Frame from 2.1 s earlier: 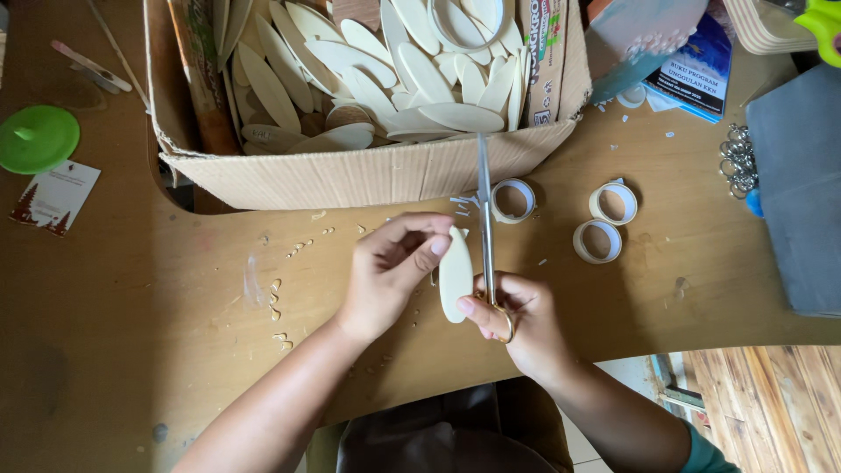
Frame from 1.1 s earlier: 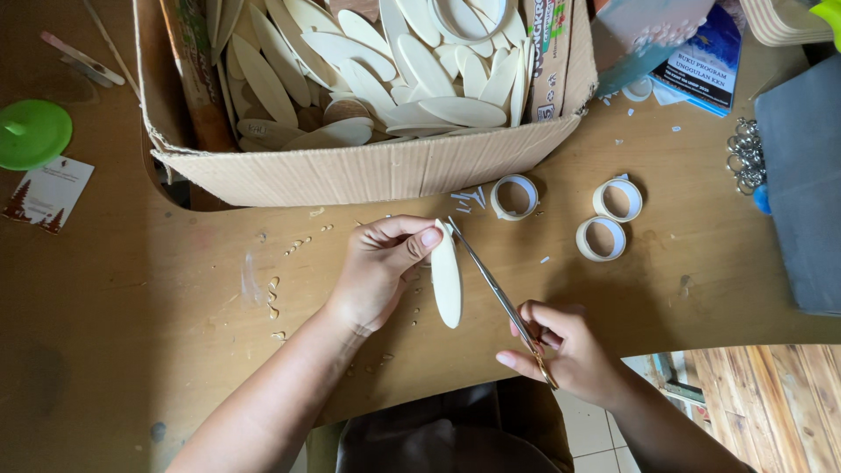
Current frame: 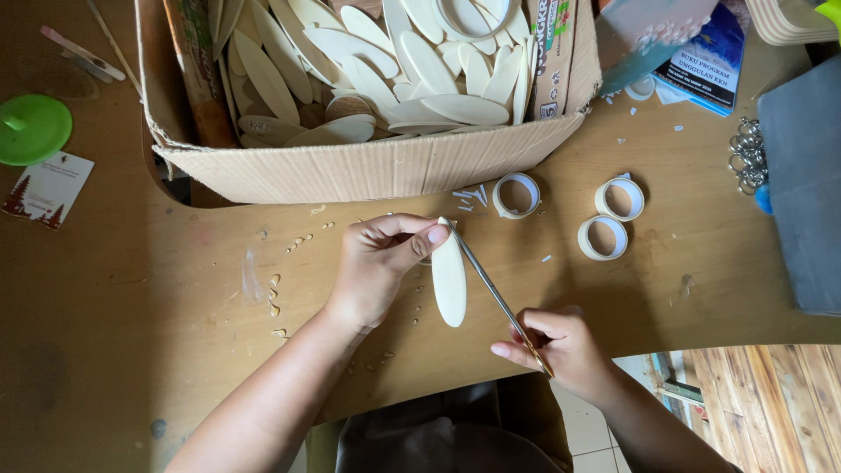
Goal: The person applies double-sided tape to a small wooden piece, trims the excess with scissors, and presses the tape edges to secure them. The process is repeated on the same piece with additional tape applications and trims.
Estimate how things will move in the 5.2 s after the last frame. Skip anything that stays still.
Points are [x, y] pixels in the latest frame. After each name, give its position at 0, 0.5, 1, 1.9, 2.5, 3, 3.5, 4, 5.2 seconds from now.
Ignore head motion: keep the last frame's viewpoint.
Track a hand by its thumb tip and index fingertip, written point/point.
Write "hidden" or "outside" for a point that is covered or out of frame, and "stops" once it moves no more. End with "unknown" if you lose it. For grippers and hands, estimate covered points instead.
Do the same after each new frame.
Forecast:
oval wooden piece: [448, 273] [445, 278] [414, 264] [386, 256] [407, 281] [426, 229] [371, 212] [371, 204] [397, 213]
gold-handled scissors: [498, 298] [507, 298] [512, 275] [498, 256] [487, 258] stops
double-sided tape roll: hidden hidden hidden [426, 249] hidden hidden [419, 248] [444, 218] [438, 236]
left hand: [441, 234]/[446, 229] [444, 238]/[446, 229] [423, 224]/[453, 224] [395, 212]/[419, 218] [426, 237]/[443, 238] [447, 230]/[445, 226] [365, 187]/[376, 188] [417, 211]/[396, 192] [430, 212]/[430, 213]
right hand: [494, 351]/[526, 354] [508, 354]/[552, 351] [534, 317]/[553, 312] [542, 292]/[536, 276] [434, 257]/[436, 220] [450, 196]/[439, 209] [447, 244]/[435, 244] [451, 238]/[454, 231] [447, 223]/[442, 230]

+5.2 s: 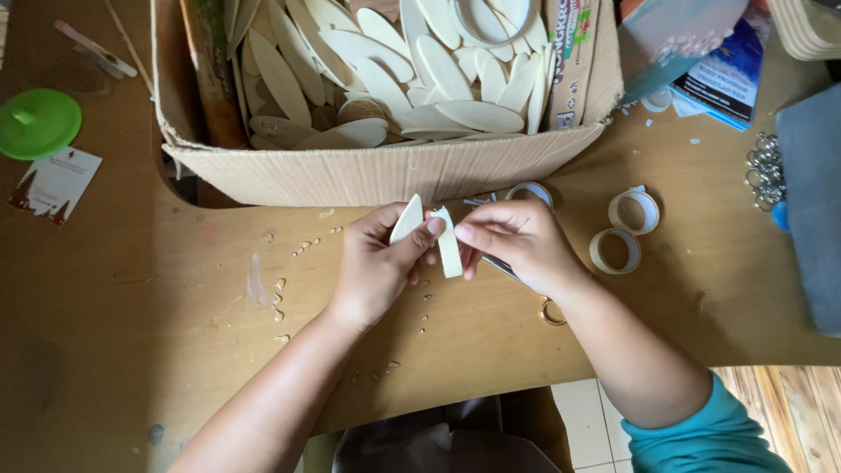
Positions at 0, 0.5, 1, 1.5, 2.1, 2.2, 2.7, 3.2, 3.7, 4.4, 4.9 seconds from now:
oval wooden piece: [406, 221] [410, 224] [421, 230] [427, 237] [432, 242] [434, 244] [434, 245] [436, 247] [433, 244] [410, 222] [415, 227]
gold-handled scissors: [506, 269] [511, 272] [525, 282] [547, 275] [543, 275] [544, 276] [543, 276] [550, 279] [547, 275] [507, 265] [483, 264]
double-sided tape roll: [448, 246] [450, 256] [446, 274] [446, 289] [449, 295] [451, 298] [450, 300] [449, 303] [450, 296] [444, 267] [450, 265]
left hand: [440, 220]/[440, 222] [441, 226]/[438, 229] [447, 237]/[439, 255] [446, 253]/[452, 256] [450, 257]/[455, 264] [452, 258]/[457, 266] [458, 261]/[452, 274] [461, 263]/[453, 276] [458, 257]/[450, 272] [437, 227]/[437, 227] [445, 228]/[444, 226]
right hand: [457, 233]/[452, 240] [559, 308]/[559, 292] [580, 324]/[590, 309] [618, 325]/[609, 293] [619, 314]/[611, 293] [620, 313]/[612, 294] [617, 306]/[616, 297] [622, 303]/[623, 298] [615, 300]/[618, 300] [549, 288]/[552, 282] [489, 241]/[484, 224]

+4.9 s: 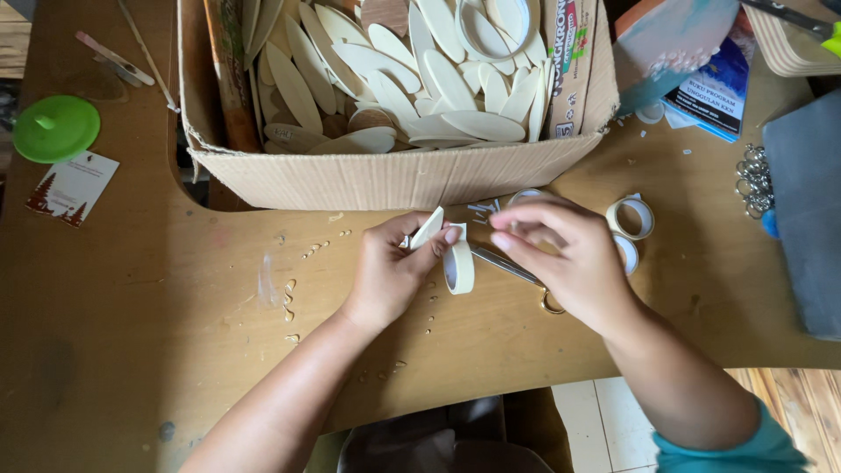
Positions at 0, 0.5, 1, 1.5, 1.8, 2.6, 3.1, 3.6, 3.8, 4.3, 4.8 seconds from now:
oval wooden piece: [426, 229] [426, 226] [426, 232] [436, 239] [437, 243] [422, 224] [399, 208] [439, 241] [427, 234] [438, 241] [442, 239]
double-sided tape roll: [459, 265] [459, 254] [464, 254] [474, 269] [476, 263] [479, 235] [490, 278] [477, 269] [483, 261] [480, 289] [481, 285]
left hand: [455, 229]/[453, 228] [467, 234]/[457, 221] [477, 249]/[454, 230] [479, 249]/[465, 248] [478, 252]/[461, 241] [448, 225]/[457, 219] [384, 194]/[401, 168] [448, 248]/[449, 197] [435, 227]/[437, 199] [433, 233]/[458, 202] [436, 238]/[463, 205]
right hand: [498, 241]/[493, 225] [460, 223]/[461, 216] [477, 211]/[475, 217] [499, 219]/[493, 230] [479, 210]/[473, 212] [528, 190]/[523, 190] [476, 213]/[470, 202] [465, 222]/[484, 189] [482, 211]/[482, 190] [459, 241]/[456, 223] [459, 246]/[488, 191]

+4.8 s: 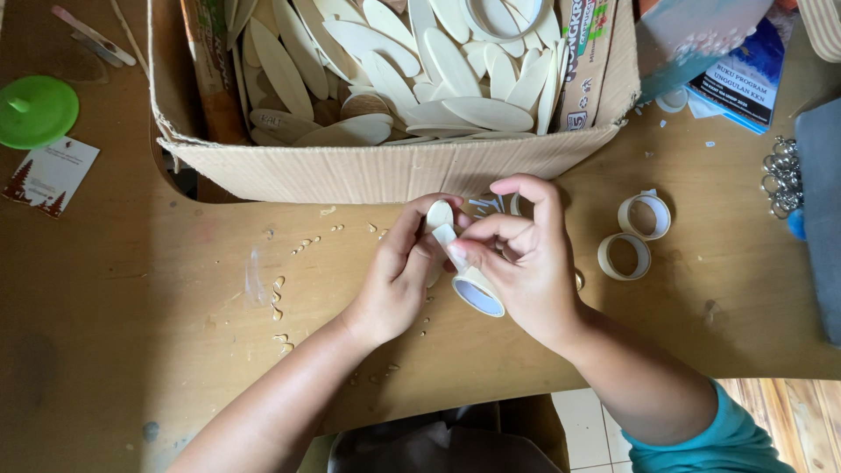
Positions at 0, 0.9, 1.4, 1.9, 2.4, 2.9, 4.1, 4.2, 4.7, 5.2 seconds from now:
oval wooden piece: [438, 239] [443, 232] [445, 230] [445, 229] [422, 229] [409, 212] [440, 217] [440, 220] [448, 216] [462, 215]
double-sided tape roll: [478, 292] [481, 288] [482, 291] [485, 294] [455, 290] [460, 260] [457, 243] [456, 244] [490, 247] [515, 236]
left hand: [431, 238]/[462, 203] [440, 231]/[469, 212] [445, 234]/[472, 220] [442, 231]/[473, 227] [429, 225]/[441, 223] [416, 209]/[427, 207] [426, 217]/[430, 213] [424, 217]/[429, 216] [424, 212]/[435, 210] [421, 213]/[449, 196]
right hand: [455, 248]/[489, 189] [459, 237]/[495, 188] [461, 231]/[491, 190] [471, 220]/[479, 196] [475, 223]/[472, 207] [438, 271]/[446, 239] [460, 251]/[469, 253] [464, 249]/[473, 256] [474, 241]/[463, 256] [479, 231]/[480, 250]

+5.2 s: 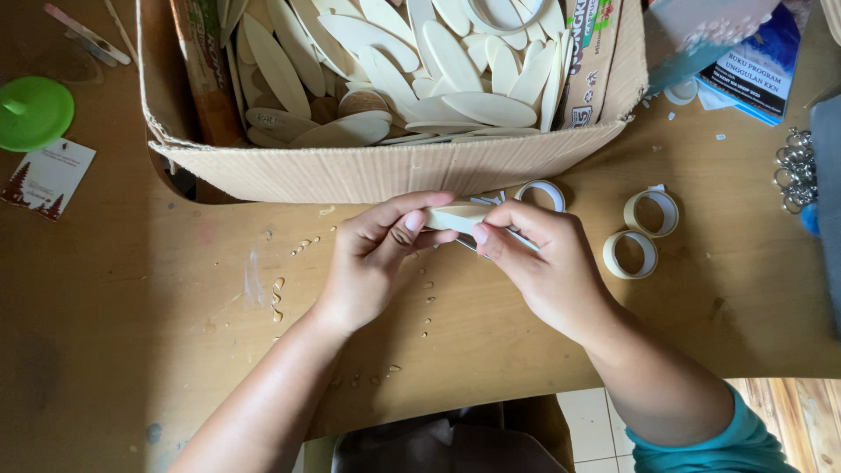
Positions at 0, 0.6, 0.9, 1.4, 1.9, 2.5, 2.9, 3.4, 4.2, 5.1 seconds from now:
oval wooden piece: [460, 214] [463, 213] [463, 216] [458, 220] [460, 222] [459, 223] [458, 222] [460, 224] [452, 220] [451, 233]
left hand: [418, 212]/[447, 195] [427, 222]/[454, 195] [432, 228]/[454, 202] [442, 225]/[450, 212] [452, 236]/[451, 211] [447, 232]/[445, 223] [442, 230]/[442, 219] [447, 238]/[451, 229] [442, 231]/[446, 214] [454, 244]/[462, 217]

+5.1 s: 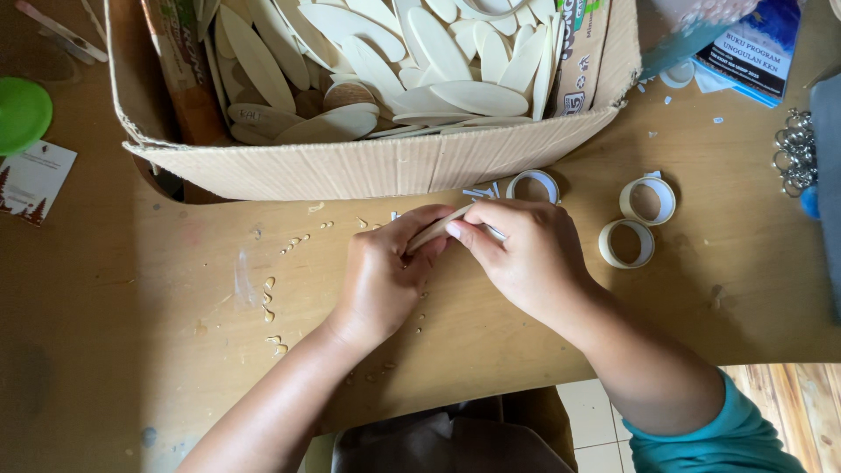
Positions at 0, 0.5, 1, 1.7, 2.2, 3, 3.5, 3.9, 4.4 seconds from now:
oval wooden piece: [442, 227] [455, 215] [453, 218] [448, 205] [441, 200] [440, 193] stops
double-sided tape roll: [493, 231] [492, 232] [491, 233] [475, 237] [486, 228] [481, 225] stops
left hand: [445, 239]/[452, 211] [448, 233]/[460, 203] [450, 248]/[450, 205] [426, 221]/[435, 199] [420, 216]/[426, 191] stops
right hand: [458, 221]/[467, 236] [458, 221]/[463, 229] [458, 223]/[465, 231] [459, 248]/[451, 227] [453, 244]/[454, 207] [452, 254]/[449, 206] [455, 244]/[455, 198] [456, 248]/[454, 197] [457, 238]/[461, 197]

